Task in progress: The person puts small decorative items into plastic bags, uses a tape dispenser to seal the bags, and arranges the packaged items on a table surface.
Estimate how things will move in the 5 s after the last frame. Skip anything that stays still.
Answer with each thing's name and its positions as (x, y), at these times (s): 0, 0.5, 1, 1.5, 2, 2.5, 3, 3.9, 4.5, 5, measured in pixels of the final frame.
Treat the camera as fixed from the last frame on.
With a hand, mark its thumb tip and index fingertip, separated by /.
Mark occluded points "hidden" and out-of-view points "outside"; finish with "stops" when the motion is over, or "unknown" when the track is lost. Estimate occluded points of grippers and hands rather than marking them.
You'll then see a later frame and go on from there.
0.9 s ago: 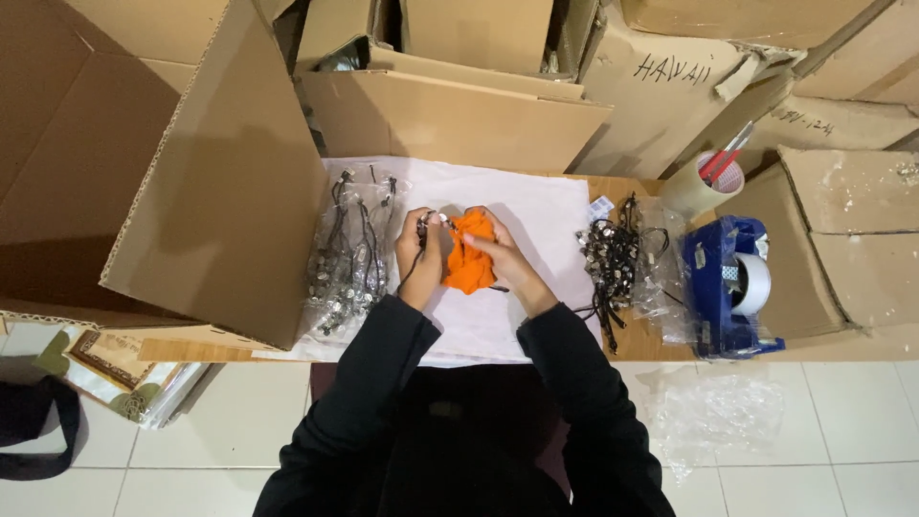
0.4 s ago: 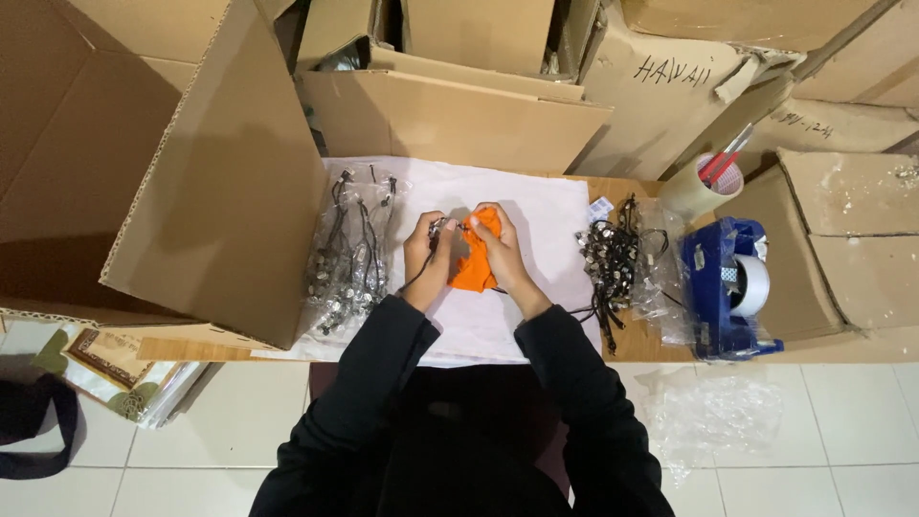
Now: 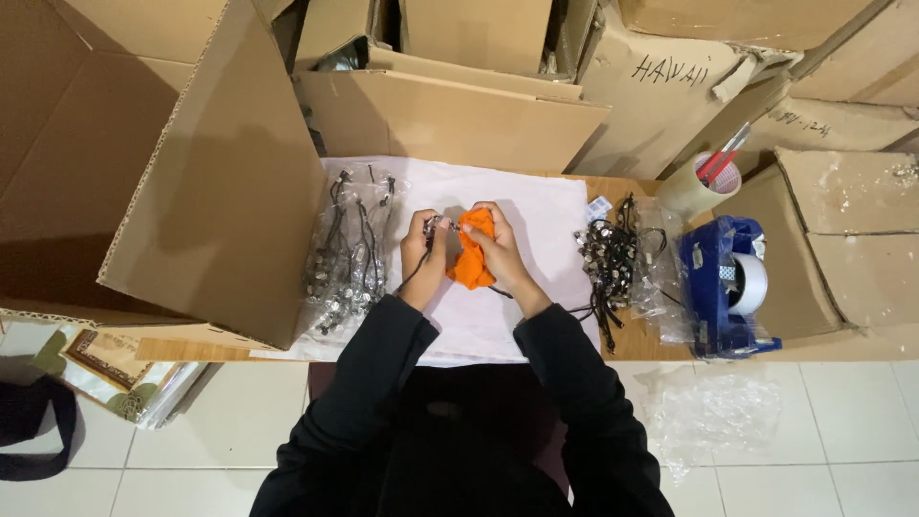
orange cloth: (472, 248) (472, 246) (473, 248) (469, 250) (474, 249) (480, 242) (477, 238) (481, 231) (513, 224) (535, 215)
left hand: (442, 220)/(441, 222) (438, 220)/(438, 220) (450, 224)/(442, 224) (449, 223)/(446, 222) (435, 214)/(431, 211) (460, 226)/(450, 220) (463, 239)/(459, 228) (463, 235)/(455, 228) (456, 229)/(449, 222) (448, 234)/(443, 221)
right hand: (465, 225)/(471, 211) (466, 221)/(470, 209) (465, 221)/(468, 210) (460, 223)/(459, 212) (461, 229)/(466, 213) (478, 212)/(482, 206) (468, 221)/(468, 219) (491, 227)/(500, 206) (535, 208)/(548, 201) (552, 224)/(580, 211)

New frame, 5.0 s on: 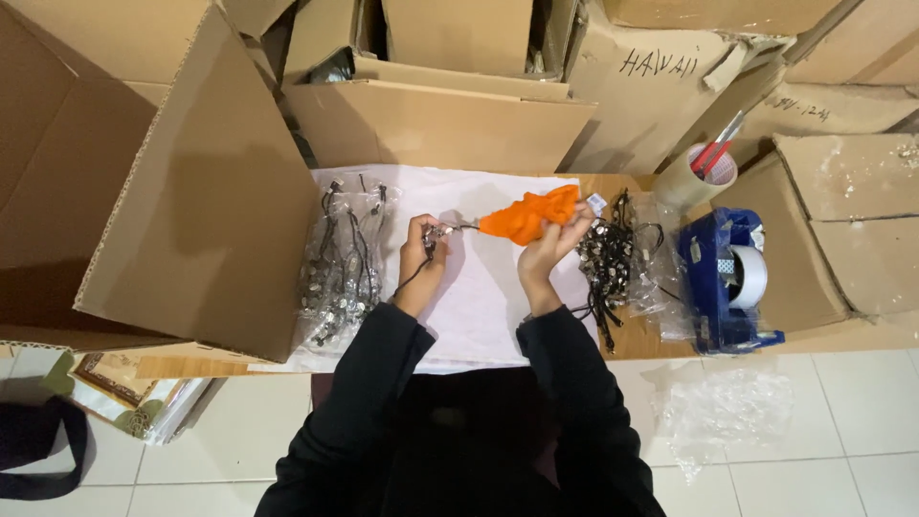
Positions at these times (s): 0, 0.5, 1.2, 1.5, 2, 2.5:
orange cloth: (528, 215) (458, 223) (462, 226) (454, 238) (475, 235) (479, 230)
black cord bracelet with silver beads: (435, 233) (433, 238) (436, 237) (443, 262) (435, 238) (430, 238)
right hand: (545, 224)/(573, 210) (460, 229)/(457, 205) (461, 230)/(460, 210) (447, 242)/(435, 233) (463, 223)/(466, 207) (482, 209)/(482, 192)

